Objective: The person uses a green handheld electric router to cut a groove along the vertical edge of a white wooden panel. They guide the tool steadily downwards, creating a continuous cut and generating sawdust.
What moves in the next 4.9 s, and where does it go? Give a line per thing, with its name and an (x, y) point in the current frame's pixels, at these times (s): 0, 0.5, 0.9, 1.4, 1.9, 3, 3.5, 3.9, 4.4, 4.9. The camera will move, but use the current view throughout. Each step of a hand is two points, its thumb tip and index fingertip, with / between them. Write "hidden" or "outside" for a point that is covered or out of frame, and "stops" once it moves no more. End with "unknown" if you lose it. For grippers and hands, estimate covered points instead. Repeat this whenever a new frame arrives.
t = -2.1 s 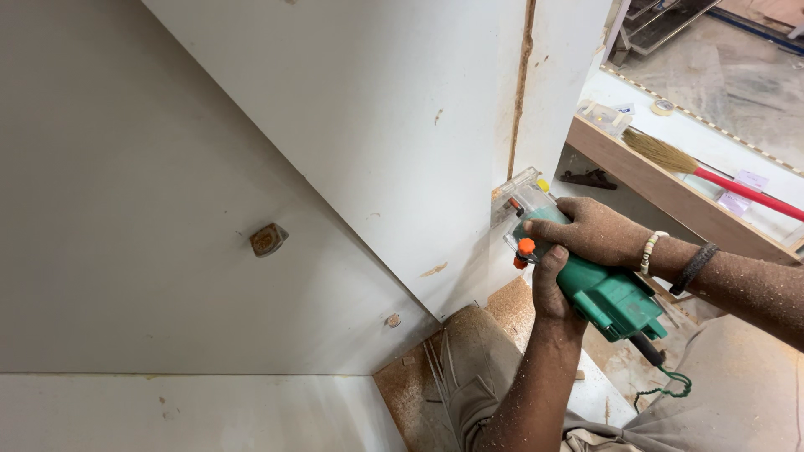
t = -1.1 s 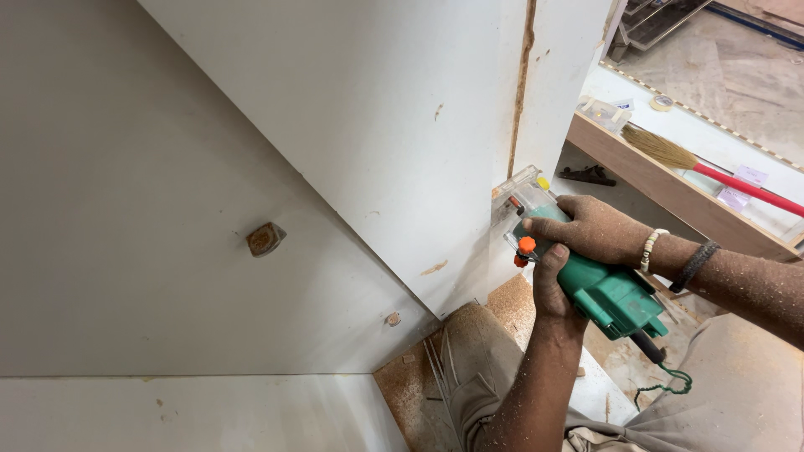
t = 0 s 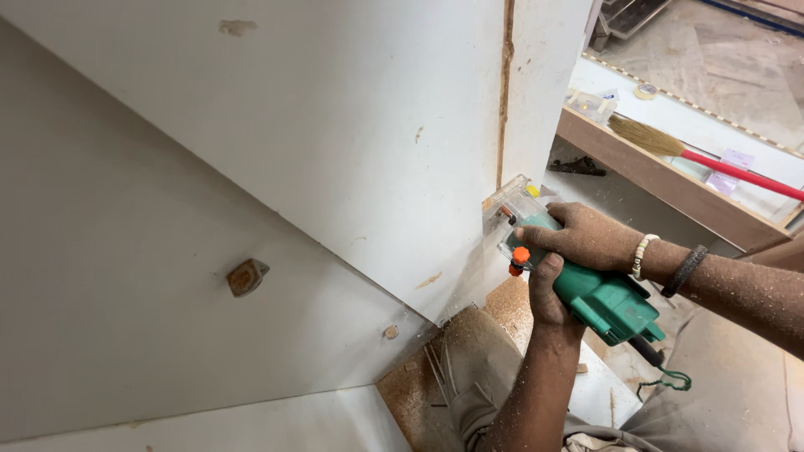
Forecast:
green handheld electric router: (573, 281) (578, 282) (579, 283) (578, 283) (577, 284) (554, 299) (547, 303) (543, 304) (545, 304) (549, 300)
left hand: (553, 262)/(556, 220) (559, 262)/(568, 227) (560, 262)/(566, 226) (558, 265)/(552, 228) (558, 265)/(557, 229) (534, 277)/(535, 245) (526, 280)/(515, 248) (521, 283)/(512, 252) (522, 283)/(515, 251) (530, 282)/(518, 248)
right hand: (520, 236)/(543, 236) (525, 236)/(547, 236) (525, 236)/(547, 236) (522, 238)/(548, 240) (524, 240)/(546, 239) (513, 251)/(541, 245) (511, 255)/(538, 250) stops

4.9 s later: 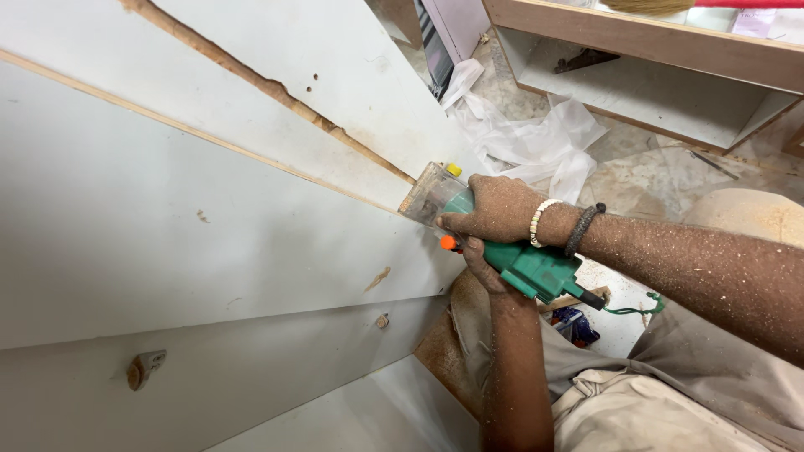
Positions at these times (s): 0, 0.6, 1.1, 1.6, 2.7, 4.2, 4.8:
green handheld electric router: (502, 252) (500, 248) (500, 241) (502, 241) (488, 239) (493, 242) (493, 245)
left hand: (475, 242)/(471, 205) (474, 241)/(474, 198) (472, 235)/(472, 192) (472, 232)/(491, 189) (457, 228)/(478, 180) (464, 230)/(482, 186) (464, 231)/(479, 186)
right hand: (442, 225)/(482, 204) (442, 225)/(479, 204) (442, 218)/(479, 200) (437, 216)/(477, 194) (423, 211)/(470, 193) stops

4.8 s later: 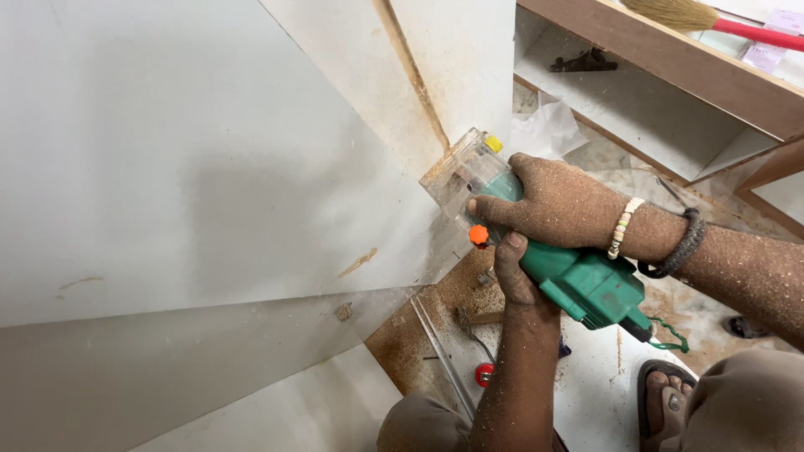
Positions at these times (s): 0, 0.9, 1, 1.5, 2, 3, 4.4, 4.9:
green handheld electric router: (545, 257) (538, 261) (534, 259) (537, 256) (546, 257) (558, 253) (576, 238) (578, 234)
left hand: (518, 238)/(525, 185) (508, 244)/(521, 193) (505, 245)/(521, 193) (504, 240)/(519, 188) (515, 238)/(513, 174) (521, 246)/(513, 191) (535, 234)/(554, 182) (539, 236)/(556, 183)
right hand: (475, 210)/(521, 195) (473, 215)/(520, 201) (470, 215)/(517, 199) (467, 211)/(515, 194) (467, 207)/(518, 197) (507, 217)/(516, 204) (525, 190)/(528, 164) (529, 189)/(527, 168)

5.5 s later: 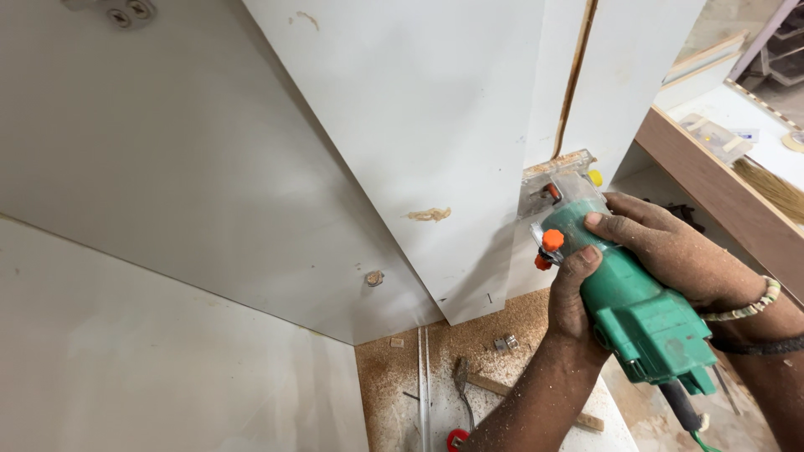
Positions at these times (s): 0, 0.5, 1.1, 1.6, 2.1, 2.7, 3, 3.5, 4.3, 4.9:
green handheld electric router: (618, 282) (618, 284) (612, 284) (611, 284) (608, 285) (604, 285) (604, 284) (602, 283) (598, 281) (596, 279)
left hand: (587, 255)/(617, 229) (588, 255)/(621, 233) (582, 257)/(615, 235) (582, 258)/(608, 235) (580, 261)/(606, 234) (574, 260)/(602, 234) (572, 259)/(602, 234) (572, 259)/(599, 234) stops
right hand: (590, 214)/(596, 210) (592, 216)/(598, 211) (585, 220)/(594, 211) (586, 221)/(596, 209) (580, 218)/(585, 210) (581, 222)/(592, 209) (578, 221)/(592, 209) (575, 220)/(588, 210) (578, 223)/(591, 210) (569, 217)/(566, 216)

